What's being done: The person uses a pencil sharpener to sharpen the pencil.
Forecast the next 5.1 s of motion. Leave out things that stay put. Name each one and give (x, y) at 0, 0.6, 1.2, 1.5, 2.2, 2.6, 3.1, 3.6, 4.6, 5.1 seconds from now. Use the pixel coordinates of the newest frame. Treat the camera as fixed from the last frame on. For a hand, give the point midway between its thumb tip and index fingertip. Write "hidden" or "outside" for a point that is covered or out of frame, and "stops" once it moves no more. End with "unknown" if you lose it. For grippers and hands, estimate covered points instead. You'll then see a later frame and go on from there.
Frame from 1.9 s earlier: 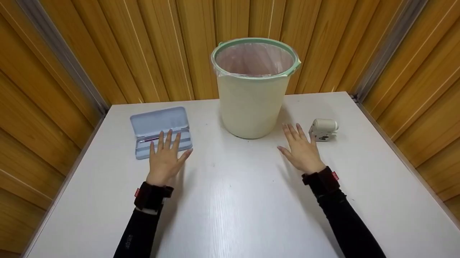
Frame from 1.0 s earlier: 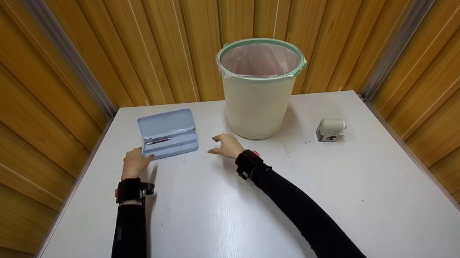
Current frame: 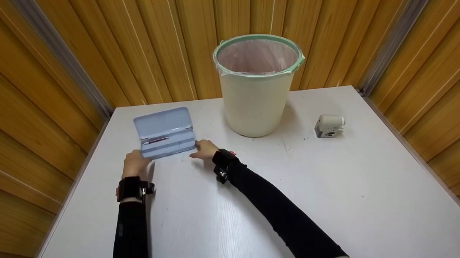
light blue pencil case: (165, 133) (171, 139) (182, 141) (186, 145) (211, 150) (226, 150) (240, 154) stops
short red pencil: (156, 140) (162, 146) (172, 148) (176, 152) (200, 159) (214, 157) (228, 164) (229, 162) (231, 161) (233, 162)
left hand: (155, 160) (151, 162) (159, 165) (165, 171) (186, 172) (200, 173) (213, 176) (216, 176) (227, 164) (227, 164)
right hand: (196, 151) (205, 151) (218, 150) (224, 154) (245, 160) (262, 166) (279, 173) (281, 174) (303, 139) (310, 137)

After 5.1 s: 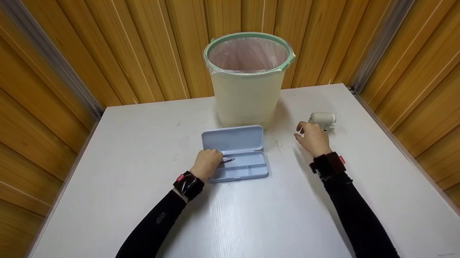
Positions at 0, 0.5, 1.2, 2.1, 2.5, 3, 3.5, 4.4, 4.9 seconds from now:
short red pencil: (226, 161) (229, 153) (240, 157) (235, 153) (234, 152) (234, 151) (241, 152) (269, 152) (274, 151)
white hand-crank pencil sharpener: (322, 122) (322, 122) (317, 124) (317, 127) (311, 137) (299, 148) (289, 154) stops
left hand: (219, 163) (222, 156) (235, 161) (232, 158) (229, 157) (228, 157) (237, 156) (266, 156) (270, 154)
right hand: (301, 135) (310, 126) (320, 121) (318, 129) (313, 136) (302, 149) (290, 155) stops

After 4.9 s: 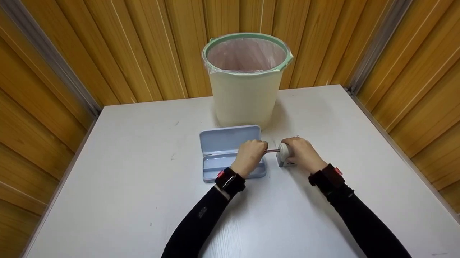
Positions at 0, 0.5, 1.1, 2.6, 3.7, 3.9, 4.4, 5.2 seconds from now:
white hand-crank pencil sharpener: (286, 154) (286, 154) (286, 154) (295, 153) stops
left hand: (268, 154) (274, 153) (279, 152) (294, 150) stops
right hand: (289, 156) (288, 156) (287, 156) (311, 167) (317, 157) (316, 151) (312, 140) (306, 157)

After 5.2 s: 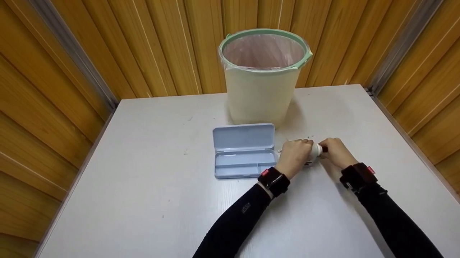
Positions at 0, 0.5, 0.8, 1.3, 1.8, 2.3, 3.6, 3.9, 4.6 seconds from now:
right hand: (321, 158) (325, 168) (328, 168) (329, 166) (331, 157) (326, 140) (322, 154) (325, 157) (323, 168)

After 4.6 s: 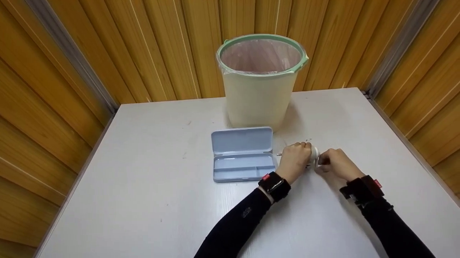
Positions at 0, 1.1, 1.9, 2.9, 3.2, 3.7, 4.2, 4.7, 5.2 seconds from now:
right hand: (322, 171) (329, 165) (330, 156) (323, 141) (320, 147) (321, 157) (321, 166) (324, 172) (328, 169)

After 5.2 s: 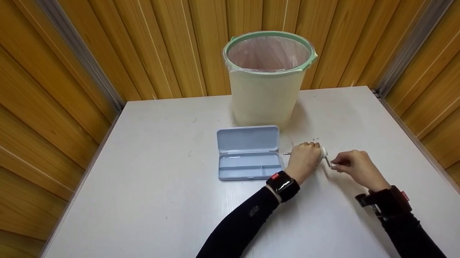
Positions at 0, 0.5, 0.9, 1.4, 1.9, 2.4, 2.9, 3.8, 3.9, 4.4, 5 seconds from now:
right hand: (336, 170) (337, 162) (337, 156) (336, 149) (333, 143) (329, 140) (328, 141) (330, 163) (329, 164) (331, 171) (337, 171)

